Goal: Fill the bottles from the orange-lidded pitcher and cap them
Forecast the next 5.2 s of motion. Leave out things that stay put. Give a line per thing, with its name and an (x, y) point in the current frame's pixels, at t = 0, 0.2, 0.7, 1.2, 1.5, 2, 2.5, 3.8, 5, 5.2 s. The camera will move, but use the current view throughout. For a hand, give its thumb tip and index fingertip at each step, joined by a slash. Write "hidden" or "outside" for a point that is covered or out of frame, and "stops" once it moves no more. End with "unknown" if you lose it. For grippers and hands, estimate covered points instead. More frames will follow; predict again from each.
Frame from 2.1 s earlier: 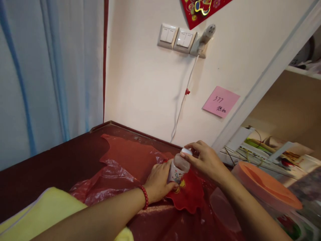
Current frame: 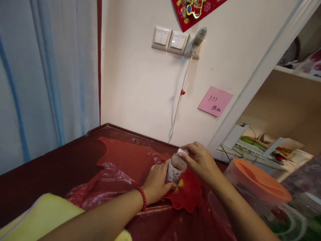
left hand: (174, 185)/(175, 165) (174, 185)/(175, 164) (174, 181)/(176, 163) (172, 180)/(175, 163) (173, 180)/(175, 163) (173, 179)/(175, 163) (173, 180)/(176, 165) (172, 179)/(175, 163) (176, 175)/(176, 162) (177, 176)/(175, 164)
right hand: (181, 152)/(180, 150) (182, 153)/(179, 147) (191, 147)/(185, 143) (176, 150)/(180, 148) (182, 153)/(178, 144) (179, 150)/(179, 145) (182, 154)/(178, 147) (186, 154)/(183, 148) (182, 151)/(184, 144) (181, 150)/(184, 146)

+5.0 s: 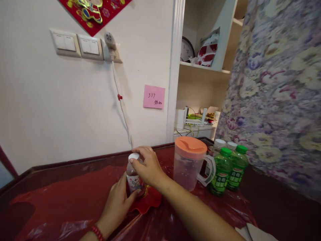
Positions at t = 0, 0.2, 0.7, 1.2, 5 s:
left hand: (138, 186)/(135, 172) (139, 185)/(136, 175) (139, 186)/(134, 174) (132, 185)/(134, 170) (133, 177)/(135, 177)
right hand: (131, 161)/(131, 153) (130, 161)/(133, 155) (158, 194)/(163, 200) (167, 233)/(177, 237) (183, 212)/(180, 212)

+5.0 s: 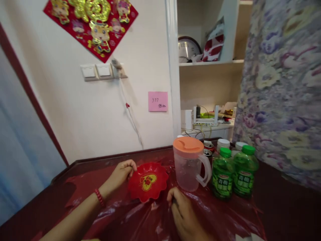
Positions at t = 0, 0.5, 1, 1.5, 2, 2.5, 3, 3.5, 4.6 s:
orange-lidded clear pitcher: (188, 164) (188, 164) (188, 164) (188, 164) (188, 164) (188, 164) (187, 163) (177, 150) (140, 169)
left hand: (133, 170)/(135, 170) (106, 169)/(108, 142) (106, 155)/(85, 117) (122, 151)/(112, 129) (127, 151)/(115, 131) (141, 165)/(143, 156) (138, 170)/(140, 162) (122, 162)/(123, 157) (125, 164)/(125, 151)
right hand: (174, 205)/(170, 204) (180, 199)/(183, 165) (158, 153)/(169, 122) (153, 153)/(158, 123) (153, 152)/(157, 129) (208, 155)/(208, 149) (201, 164)/(202, 163) (195, 152)/(196, 150) (162, 153)/(167, 151)

